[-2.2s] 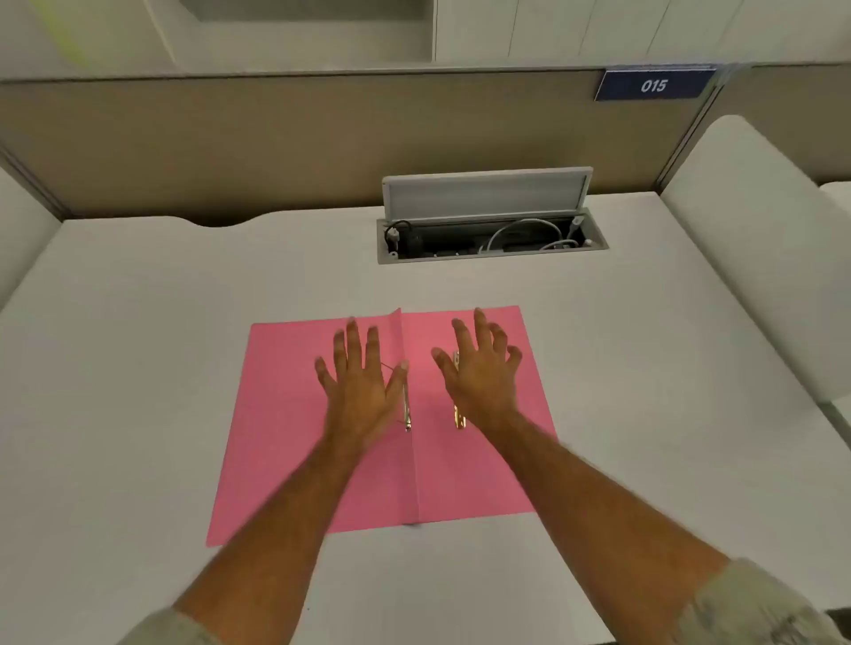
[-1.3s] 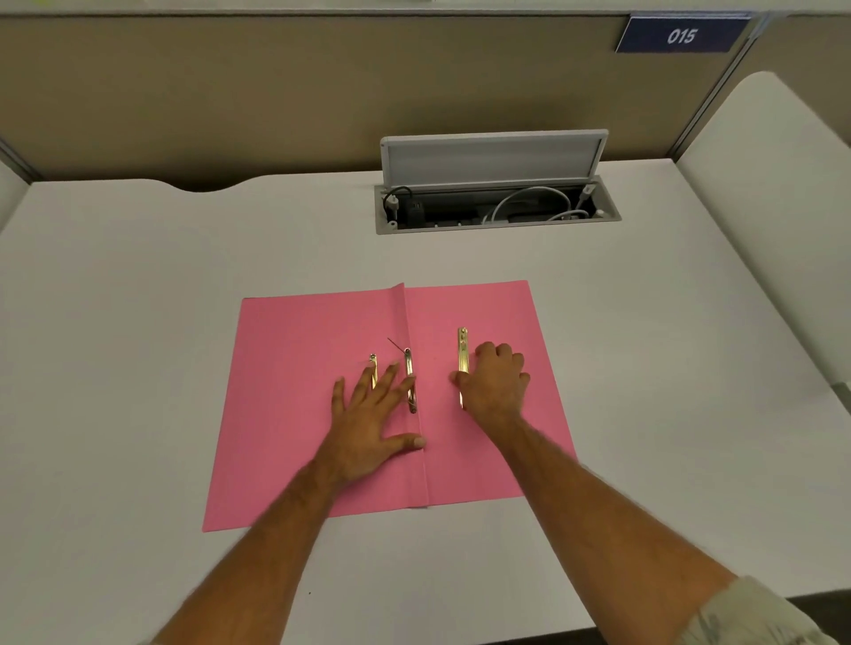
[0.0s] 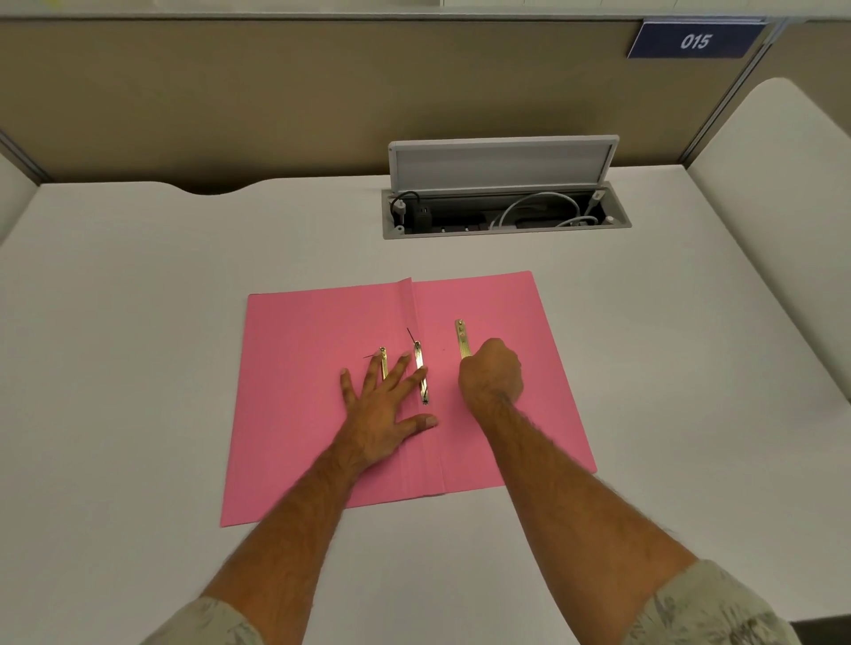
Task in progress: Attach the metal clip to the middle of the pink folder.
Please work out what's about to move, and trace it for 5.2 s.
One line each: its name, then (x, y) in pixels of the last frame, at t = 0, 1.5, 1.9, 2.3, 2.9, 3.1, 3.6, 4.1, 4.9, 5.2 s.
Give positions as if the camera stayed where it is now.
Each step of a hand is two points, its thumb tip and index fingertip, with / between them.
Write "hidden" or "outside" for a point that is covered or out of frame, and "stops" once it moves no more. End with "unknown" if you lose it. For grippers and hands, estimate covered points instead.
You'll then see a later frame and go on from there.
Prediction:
gold metal clip bar: (467, 356) (428, 353) (424, 350) (424, 348) (429, 351) (428, 349) (423, 362) (420, 367) stops
left hand: (437, 416)/(425, 363) (437, 416)/(425, 361) (438, 415)/(425, 360) (437, 415)/(425, 361) (437, 415)/(425, 361) (436, 416)/(424, 362) (437, 416)/(427, 362) (437, 414)/(427, 361) (439, 414)/(406, 350) (437, 415)/(408, 350)
right hand: (469, 356)/(477, 360) (435, 356)/(430, 352) (432, 352)/(426, 349) (433, 352)/(424, 349) (438, 355)/(427, 350) (437, 352)/(427, 348) (430, 365)/(424, 369) (425, 370)/(418, 370) (426, 374)/(424, 374) (428, 372)/(428, 373)

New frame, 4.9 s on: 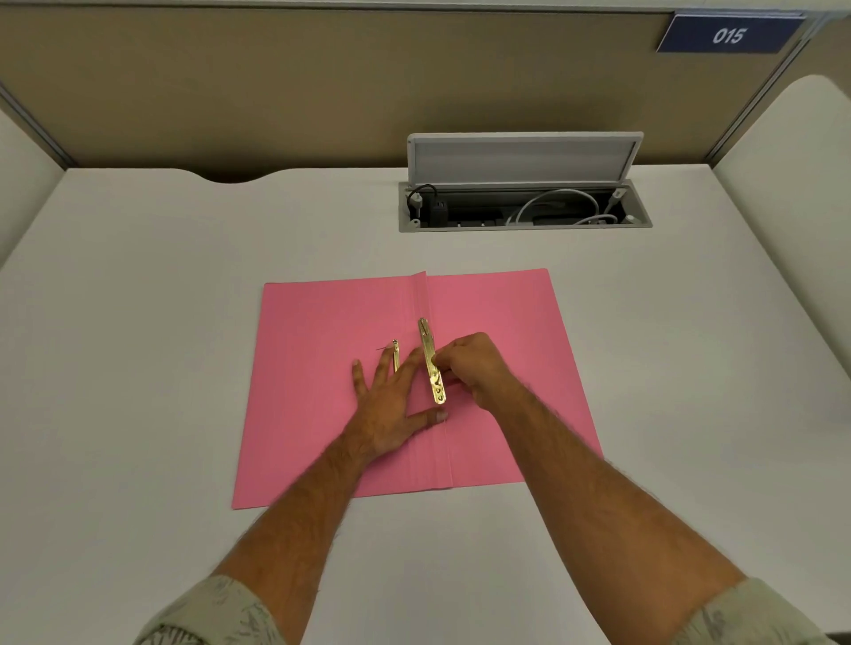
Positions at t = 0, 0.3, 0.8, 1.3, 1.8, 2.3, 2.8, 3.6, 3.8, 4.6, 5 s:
left hand: (449, 409)/(419, 343) (448, 409)/(421, 344) (448, 412)/(431, 353) stops
right hand: (439, 368)/(436, 368) (440, 367)/(440, 368) (432, 360)/(445, 361) (422, 336)/(422, 328) (438, 327)/(437, 331) (433, 327)/(431, 327) (420, 329)/(423, 327) (427, 324)/(441, 328) (419, 362)/(433, 361) (451, 400)/(442, 402) (440, 405)/(440, 410)

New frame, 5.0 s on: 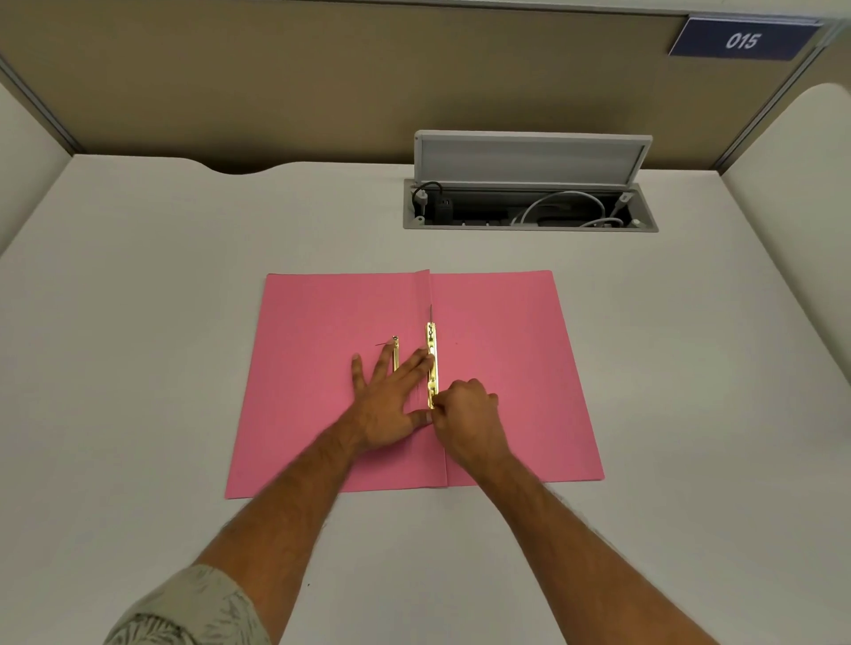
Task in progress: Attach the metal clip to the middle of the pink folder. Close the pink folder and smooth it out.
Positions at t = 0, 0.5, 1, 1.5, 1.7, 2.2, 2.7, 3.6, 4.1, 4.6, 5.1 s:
pink folder: (424, 378) (424, 378) (424, 378) (424, 378) (424, 378) (424, 378) (421, 380) (435, 376) (498, 367) (504, 365) (493, 379)
left hand: (440, 409)/(431, 351) (437, 410)/(431, 351) (436, 409)/(430, 350) (404, 389)/(401, 339) (342, 377)/(327, 340) (293, 393)/(261, 389) (274, 359)/(232, 379) (367, 290)/(364, 247) (527, 287)/(484, 255) (566, 375)/(537, 339) (464, 398)/(432, 356)
right hand: (438, 403)/(438, 408) (438, 404)/(434, 409) (446, 409)/(441, 409) (427, 415)/(433, 365) (424, 417)/(437, 363) (422, 418)/(436, 362) (420, 419)/(434, 364) (451, 317)/(470, 283) (512, 233)/(503, 247) (573, 320)/(570, 305) (551, 365)/(570, 351)

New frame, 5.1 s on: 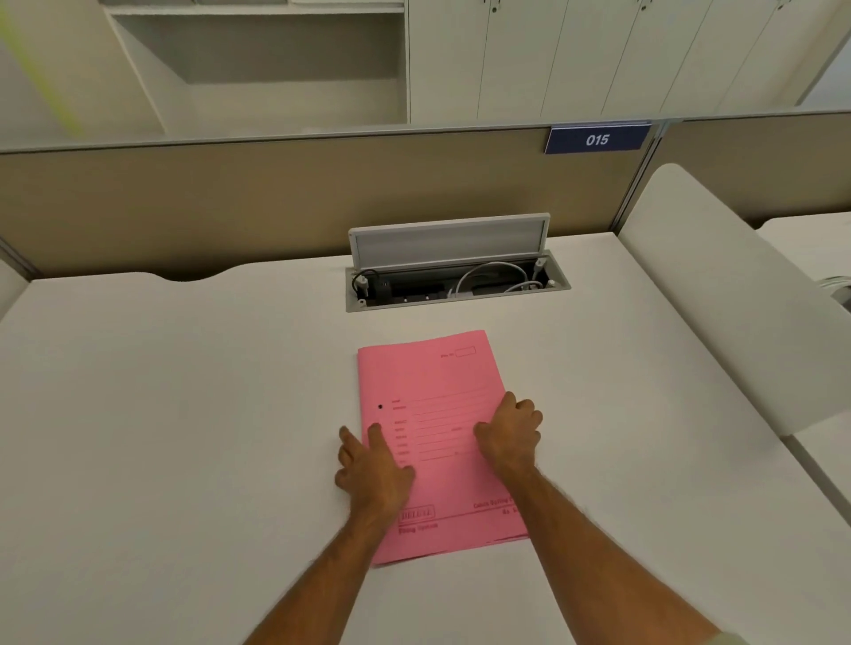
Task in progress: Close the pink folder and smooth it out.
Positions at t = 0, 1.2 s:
pink folder: (440, 443) (319, 353)
left hand: (409, 467)/(376, 430) (245, 367)/(243, 351)
right hand: (485, 422)/(501, 407) (368, 343)/(382, 320)

